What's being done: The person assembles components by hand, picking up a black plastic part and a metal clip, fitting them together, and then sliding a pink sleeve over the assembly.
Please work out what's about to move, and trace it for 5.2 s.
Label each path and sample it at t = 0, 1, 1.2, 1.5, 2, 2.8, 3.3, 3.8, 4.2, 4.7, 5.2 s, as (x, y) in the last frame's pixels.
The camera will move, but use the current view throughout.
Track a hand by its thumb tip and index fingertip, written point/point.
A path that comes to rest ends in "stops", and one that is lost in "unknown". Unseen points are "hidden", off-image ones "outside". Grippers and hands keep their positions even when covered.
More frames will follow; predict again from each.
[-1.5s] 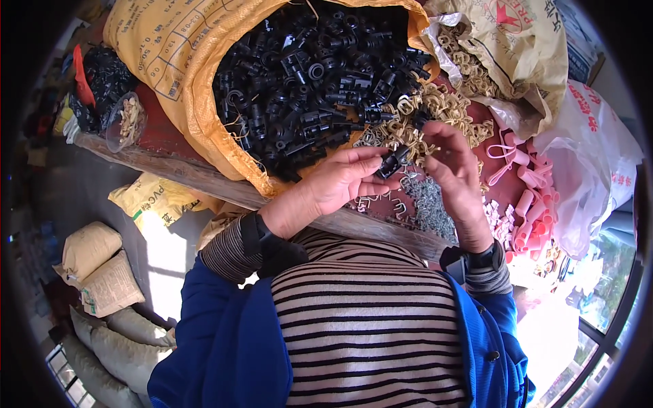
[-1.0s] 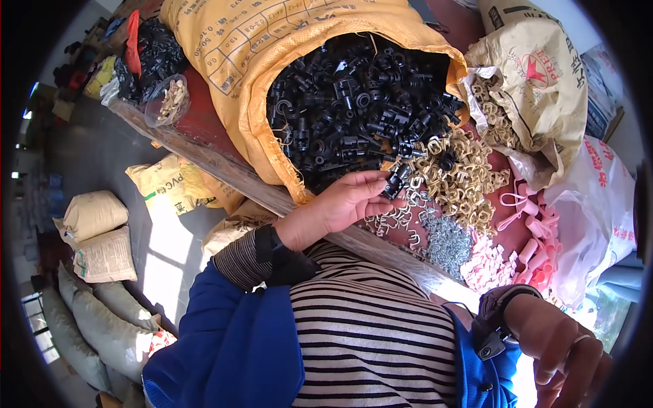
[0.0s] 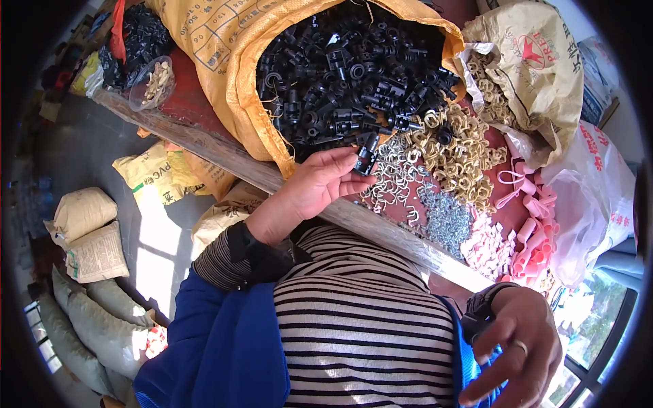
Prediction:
black plastic part: (366, 156) (385, 166) (390, 168) (386, 166) (409, 182) (437, 187) (415, 186) (415, 184) (420, 173) (428, 177) (431, 178)
tan plastic clip: hidden hidden hidden hidden hidden hidden hidden hidden (469, 178) (442, 185) (442, 179)
left hand: (348, 153)/(365, 148) (369, 165)/(381, 161) (372, 166)/(387, 165) (368, 164)/(386, 162) (391, 182)/(404, 176) (426, 190)/(433, 189) (406, 187)/(415, 189) (407, 184)/(414, 185) (410, 173)/(419, 175) (417, 176)/(427, 175) (419, 182)/(430, 177)
right hand: (512, 395)/(510, 396) (406, 170)/(401, 176) (400, 175)/(396, 181) (402, 183)/(403, 179) (423, 192)/(426, 190) (435, 208)/(442, 202) (426, 202)/(431, 189) (460, 180)/(463, 177) (469, 177)/(466, 177) (453, 187)/(443, 194) (447, 179)/(439, 182)

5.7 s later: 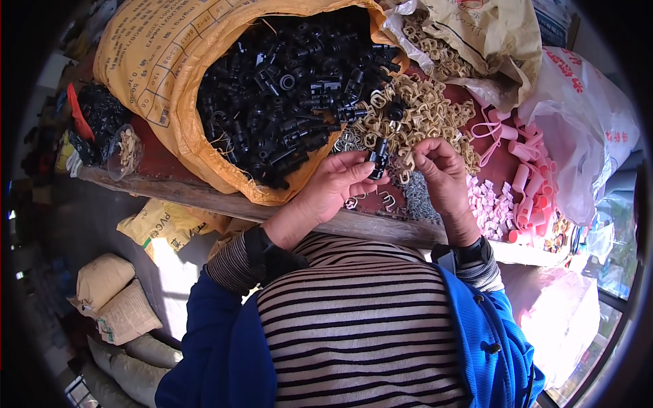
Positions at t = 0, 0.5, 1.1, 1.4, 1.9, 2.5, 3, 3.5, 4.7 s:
black plastic part: (379, 159) (385, 176) (383, 184) (386, 180) (381, 176) (380, 165) (376, 159) stops
tan plastic clip: (407, 161) (390, 178) (386, 181) (385, 181) (380, 182) (379, 171) (380, 164) stops
left hand: (368, 167)/(378, 157) (374, 177)/(385, 174) (373, 176)/(385, 178) (375, 180)/(386, 182) (374, 178)/(382, 180) (370, 168)/(378, 167) (379, 160)/(382, 163) (385, 168)/(390, 165) (385, 161)/(392, 173)
right hand: (413, 156)/(412, 151) (398, 174)/(399, 168) (394, 178)/(396, 171) (392, 175)/(399, 163) (458, 181)/(462, 176) (471, 173)/(473, 171) (487, 185)/(491, 178) (428, 169)/(429, 170) (512, 163)/(521, 155)

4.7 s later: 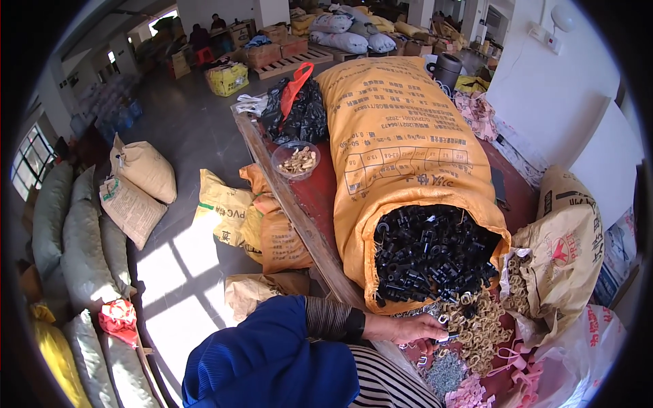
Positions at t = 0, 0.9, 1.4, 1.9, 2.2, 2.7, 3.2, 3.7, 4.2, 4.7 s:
pink plastic sleeve: hidden hidden hidden hidden (463, 357) (435, 347) (440, 347) (437, 343) stops
left hand: (445, 334)/(441, 343) (439, 330)/(440, 334) (437, 330)/(438, 332) (435, 321)/(437, 323) (436, 328)/(440, 328) (431, 338)/(433, 337) (434, 339)/(437, 336) (432, 330)/(435, 331) (432, 332)/(434, 332) (437, 331)/(437, 332)
right hand: (507, 381)/(517, 379) (514, 394)/(530, 393) (522, 379)/(534, 375) (529, 371)/(531, 363) (484, 346)/(473, 336) (449, 331)/(445, 327) (454, 333)/(448, 327) (454, 329)/(450, 322) stops

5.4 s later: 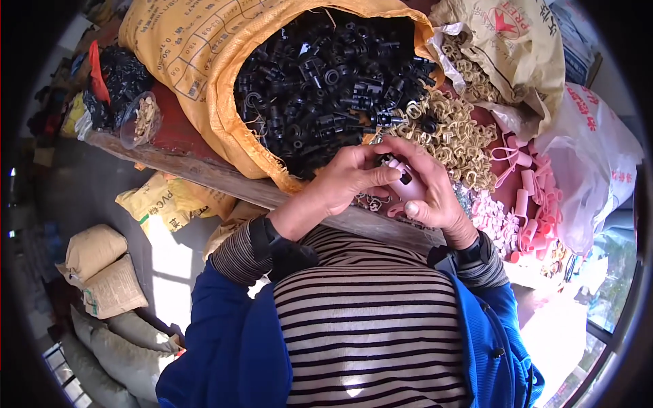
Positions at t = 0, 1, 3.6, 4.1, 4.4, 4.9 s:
left hand: (396, 172)/(400, 157) (403, 184)/(410, 155) (323, 137)/(323, 125) (324, 136)/(325, 125) (338, 127)/(336, 110) (350, 141)/(355, 130)
right hand: (407, 210)/(391, 137) (396, 212)/(394, 160) (541, 172)/(545, 164) (489, 157)/(491, 146) (432, 190)/(429, 178) (421, 206)/(414, 184)

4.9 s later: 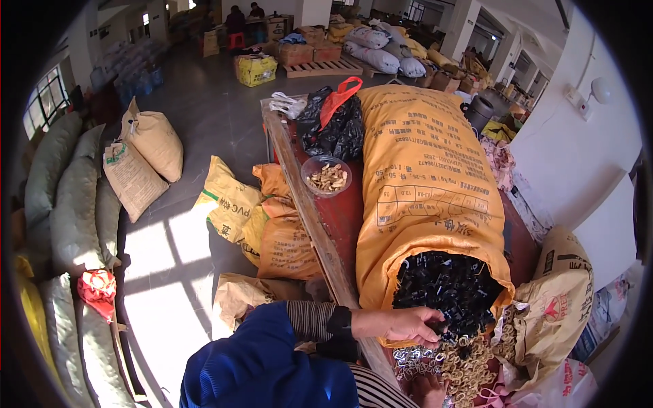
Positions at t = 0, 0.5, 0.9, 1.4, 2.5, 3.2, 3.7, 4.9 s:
black plastic part: (437, 326) (432, 342) (429, 353) (424, 366) (422, 387) (432, 396) (438, 392) (435, 372)
left hand: (441, 335)/(444, 331) (411, 406)/outside outside (424, 368)/(429, 363) (410, 385)/(420, 381) (426, 402)/(431, 395) (437, 400)/(439, 393) (438, 368)/(441, 366)
right hand: (415, 394)/(423, 379) (414, 383)/(421, 379) (424, 385)/(427, 384) (421, 392)/(430, 382) (424, 402)/(428, 402) (435, 398)/(439, 396) (446, 394)/(447, 390) (445, 392)/(449, 387)

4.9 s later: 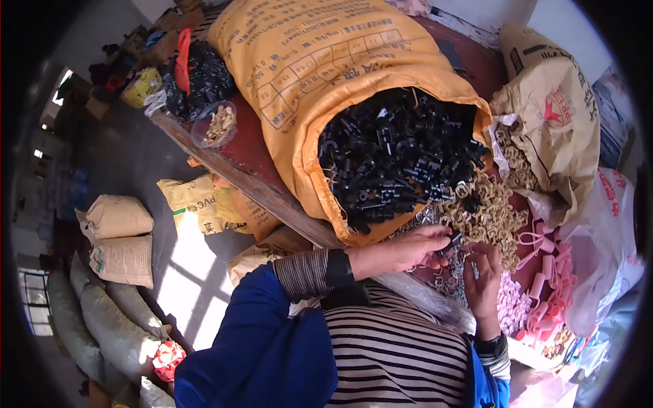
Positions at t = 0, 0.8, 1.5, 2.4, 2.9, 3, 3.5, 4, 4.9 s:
black plastic part: (449, 244) (436, 258) (411, 220) (431, 219) (433, 221) (433, 221) (432, 221) (432, 223) (423, 220)
left hand: (448, 238)/(455, 233) (439, 252)/(445, 254) (403, 221)/(412, 220) (423, 221)/(426, 223) (426, 225)/(430, 224) (424, 224)/(429, 222) (423, 223)/(429, 218) (422, 225)/(426, 224) (411, 223)/(419, 219)
right hand: (471, 264)/(473, 257) (442, 265)/(444, 257) (431, 237)/(433, 228) (437, 232)/(438, 236) (436, 232)/(437, 236) (436, 233)/(438, 236) (438, 233)/(441, 236) (446, 240)/(448, 245) (442, 235)/(444, 236)

